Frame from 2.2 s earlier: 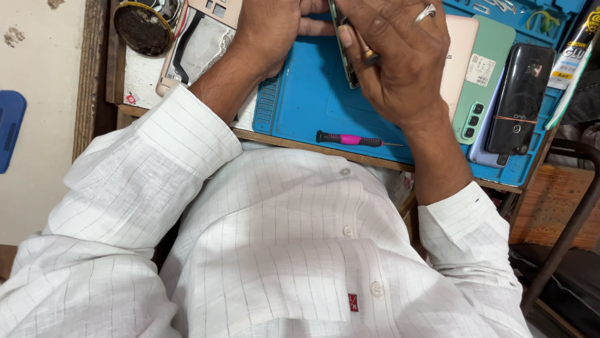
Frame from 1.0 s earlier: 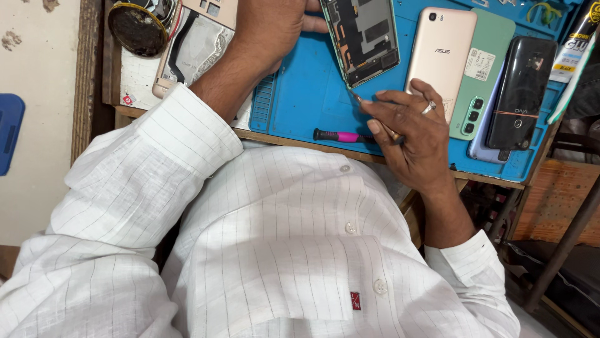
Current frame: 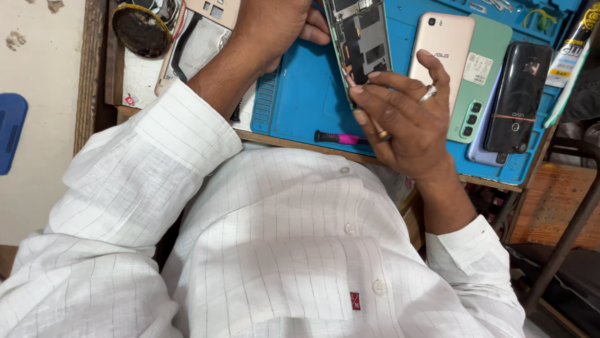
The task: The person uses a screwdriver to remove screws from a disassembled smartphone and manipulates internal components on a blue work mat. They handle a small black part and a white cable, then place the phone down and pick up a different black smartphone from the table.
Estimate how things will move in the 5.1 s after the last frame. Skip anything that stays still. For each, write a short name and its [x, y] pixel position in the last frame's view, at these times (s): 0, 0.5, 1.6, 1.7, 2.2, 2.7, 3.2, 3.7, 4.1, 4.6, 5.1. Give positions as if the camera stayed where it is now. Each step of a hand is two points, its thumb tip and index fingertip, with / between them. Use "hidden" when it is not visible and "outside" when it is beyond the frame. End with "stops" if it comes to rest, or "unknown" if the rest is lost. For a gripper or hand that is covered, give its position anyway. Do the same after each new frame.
disassembled smartphone with pale green frame: [358, 33] [353, 14] [359, 13] [360, 22] [362, 35] [351, 35] [339, 34] [336, 30] [331, 30] [410, 33] [401, 21]
copper-colored precision screwdriver: [367, 111] [347, 66] [340, 57] [345, 67] [373, 136] [448, 109] [439, 21] [404, 63] [403, 127] [504, 68] [466, 82]
right hand: [356, 108]/[355, 95] [339, 70]/[335, 51] [339, 66]/[332, 44] [342, 77]/[337, 57] [366, 136]/[366, 128] [432, 113]/[423, 95] [420, 14]/outside [395, 69]/[390, 51] [396, 126]/[390, 123] [492, 78]/[511, 48] [456, 83]/[462, 71]

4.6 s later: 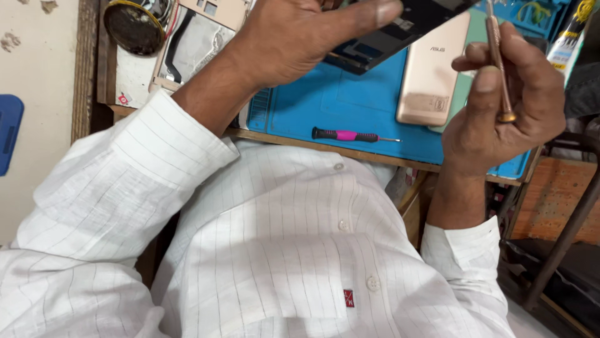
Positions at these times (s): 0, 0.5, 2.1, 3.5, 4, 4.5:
disassembled smartphone with pale green frame: [403, 28] [394, 16] [343, 31] [338, 22] [327, 29] [333, 30]
copper-colored precision screwdriver: [498, 61] [460, 76] [417, 60] hidden hidden hidden
left hand: [377, 26]/[386, 5] [385, 38]/[385, 24] outside/[328, 13] outside [320, 3]/outside outside
right hand: [487, 72]/[504, 41] [450, 77]/[456, 64] [415, 59]/[395, 49] unknown

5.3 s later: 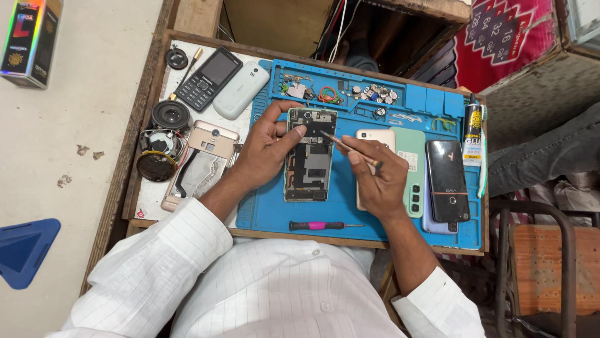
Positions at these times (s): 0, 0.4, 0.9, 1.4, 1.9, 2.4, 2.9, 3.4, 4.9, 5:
disassembled smartphone with pale green frame: [309, 154] [312, 153] [314, 156] [316, 156] [314, 156] [315, 156] [310, 143] stops
copper-colored precision screwdriver: [352, 149] [342, 154] [352, 149] [352, 146] [335, 133] [364, 111] [367, 134] [365, 133] [348, 208] [369, 196]
left hand: [301, 130]/[302, 110] [303, 129]/[306, 109] [306, 134]/[307, 110] [309, 134]/[310, 109] [308, 133]/[310, 110] [309, 134]/[311, 111] [297, 121]/[295, 101] stops
right hand: [352, 154]/[347, 139] [337, 157]/[335, 143] [349, 152]/[345, 139] [348, 148]/[344, 136] [330, 134]/[326, 122] [364, 106]/[356, 106] [363, 138]/[358, 124] [358, 137]/[353, 124] [343, 211]/[338, 202] [361, 196]/[358, 189]

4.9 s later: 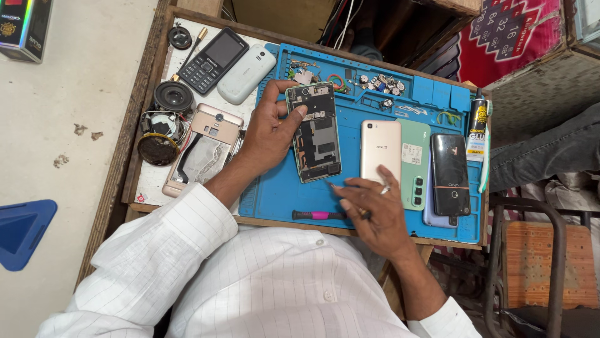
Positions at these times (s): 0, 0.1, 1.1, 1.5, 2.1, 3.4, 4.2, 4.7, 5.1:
disassembled smartphone with pale green frame: [314, 131] [313, 131] [313, 116] [315, 119] [308, 144] [315, 121] [315, 122] [307, 114] [309, 113]
copper-colored precision screwdriver: [349, 199] [370, 188] [302, 140] [302, 143] [386, 180] [350, 161] [380, 138] [373, 161] [361, 165]
left hand: [303, 109]/[298, 88] [303, 109]/[298, 89] [287, 83]/[291, 100] [291, 89]/[290, 104] [290, 90]/[295, 100] [311, 122]/[300, 101] [310, 125]/[300, 100] [303, 117]/[292, 91] [305, 117]/[294, 93]
right hand: [343, 202]/[339, 193] [362, 188]/[359, 180] [299, 141]/[295, 123] [301, 151]/[297, 133] [370, 188]/[366, 172] [330, 157]/[333, 133] [367, 151]/[368, 131] [377, 164]/[364, 149] [365, 164]/[359, 155]

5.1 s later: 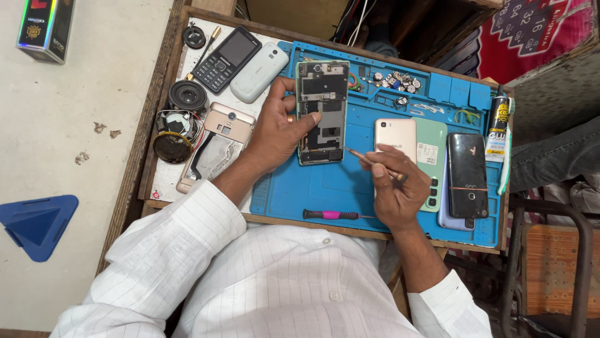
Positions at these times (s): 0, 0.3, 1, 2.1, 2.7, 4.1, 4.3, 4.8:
disassembled smartphone with pale green frame: [322, 112] [326, 114] [326, 118] [331, 124] stops
copper-colored precision screwdriver: [374, 164] [384, 154] [364, 163] [362, 151] [353, 146] [347, 153] stops
left hand: [318, 116]/[306, 91] [320, 119]/[309, 92] [320, 121]/[312, 80] [322, 130]/[320, 86] [322, 127]/[319, 90] [321, 127]/[318, 78] stops
right hand: [378, 164]/[372, 155] [385, 159]/[383, 147] [357, 163]/[354, 159] [359, 161]/[358, 145] [349, 158]/[349, 138] [344, 162]/[343, 146] stops

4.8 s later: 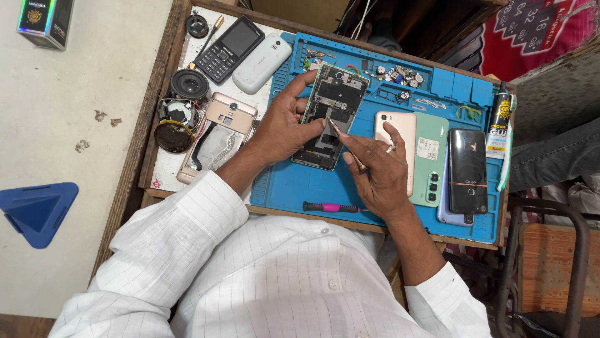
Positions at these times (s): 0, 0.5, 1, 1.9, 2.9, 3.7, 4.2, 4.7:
copper-colored precision screwdriver: [347, 145] [352, 141] [361, 140] [358, 143] [373, 144] [372, 144] [380, 147] [376, 142]
left hand: [323, 122]/[321, 69] [323, 122]/[319, 66] [320, 124]/[314, 64] [323, 120]/[321, 75] [323, 110]/[317, 75] [324, 110]/[317, 77] [323, 110]/[314, 79] [320, 110]/[311, 73]
right hand: [343, 155]/[341, 139] [346, 146]/[345, 132] [360, 145]/[356, 132] [355, 150]/[353, 136] [369, 151]/[367, 137] [369, 152]/[365, 141] stops

